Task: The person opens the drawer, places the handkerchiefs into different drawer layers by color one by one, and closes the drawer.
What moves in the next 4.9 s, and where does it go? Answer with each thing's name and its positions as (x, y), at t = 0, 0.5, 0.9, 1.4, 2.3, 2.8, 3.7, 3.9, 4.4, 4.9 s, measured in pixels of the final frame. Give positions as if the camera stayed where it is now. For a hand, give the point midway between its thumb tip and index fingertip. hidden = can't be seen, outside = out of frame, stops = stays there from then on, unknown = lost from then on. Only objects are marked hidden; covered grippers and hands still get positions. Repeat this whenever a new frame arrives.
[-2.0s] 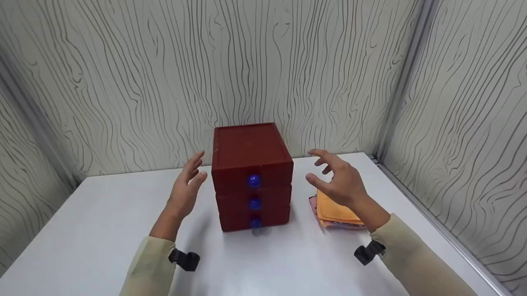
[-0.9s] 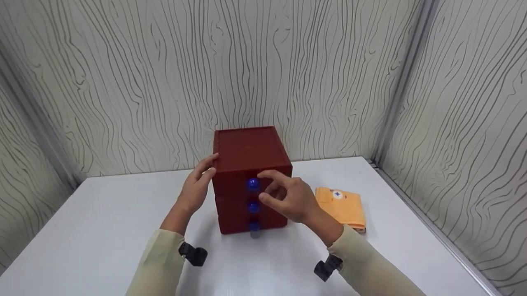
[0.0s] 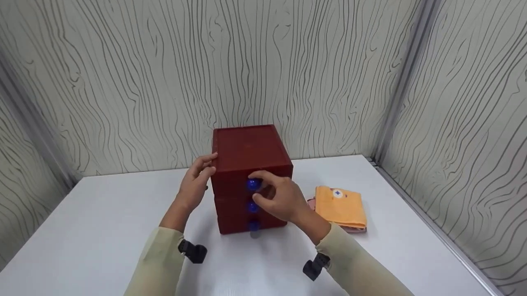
red top drawer with blue knob: (253, 181) (253, 181) (253, 182) (254, 191) (256, 200) (256, 205) (257, 212) stops
right hand: (258, 194) (256, 192) (257, 193) (258, 203) (261, 218) (263, 226) (265, 245) (265, 249) (268, 274) (298, 270)

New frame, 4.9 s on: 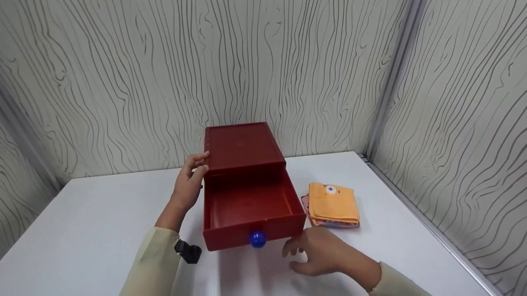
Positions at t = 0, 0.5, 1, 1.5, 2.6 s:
orange folded handkerchief: (333, 204) (333, 204) (333, 198) (331, 197) (322, 192)
right hand: (293, 266) (315, 220) (317, 220) (323, 211) (326, 202)

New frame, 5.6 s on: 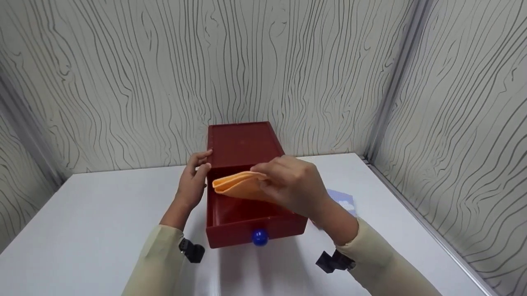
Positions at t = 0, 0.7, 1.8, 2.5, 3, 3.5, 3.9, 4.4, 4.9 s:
red top drawer with blue knob: (254, 219) (254, 219) (254, 219) (254, 219) (254, 219) (250, 226) (251, 224) (249, 213) (248, 194)
right hand: (262, 183) (250, 189) (249, 198) (266, 221) (266, 250) (260, 250) (260, 244) (258, 229) (256, 208)

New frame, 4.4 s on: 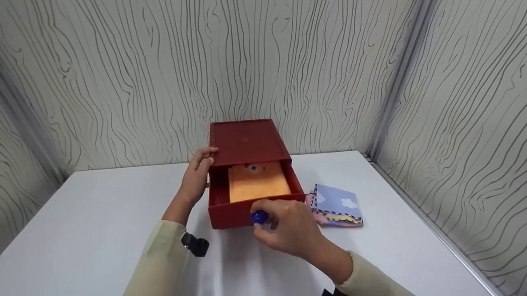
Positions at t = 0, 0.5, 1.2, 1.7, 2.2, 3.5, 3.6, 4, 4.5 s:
red top drawer with blue knob: (252, 211) (251, 192) (250, 178) stops
red middle drawer with blue knob: hidden (247, 202) (247, 202) (247, 202) (247, 202) (250, 208) (250, 209) (252, 212) (254, 218)
right hand: (261, 227) (259, 206) (255, 190) (252, 185) (261, 196) (255, 222) (255, 224) (256, 234) (259, 245)

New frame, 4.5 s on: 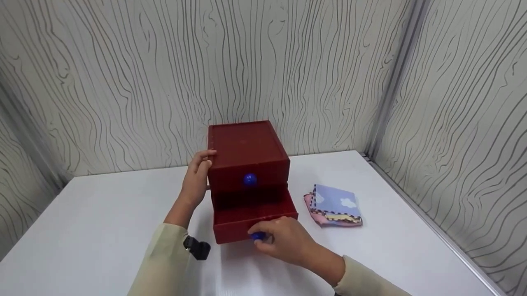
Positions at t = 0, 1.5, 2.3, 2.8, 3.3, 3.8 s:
right hand: (259, 246) (265, 264) (278, 290) (315, 260) (326, 219) (326, 220)

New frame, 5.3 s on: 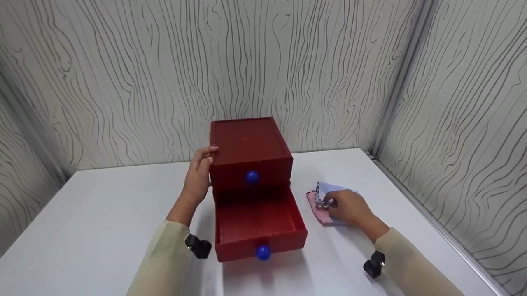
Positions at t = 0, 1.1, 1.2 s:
right hand: (335, 213) (341, 190) (341, 189)

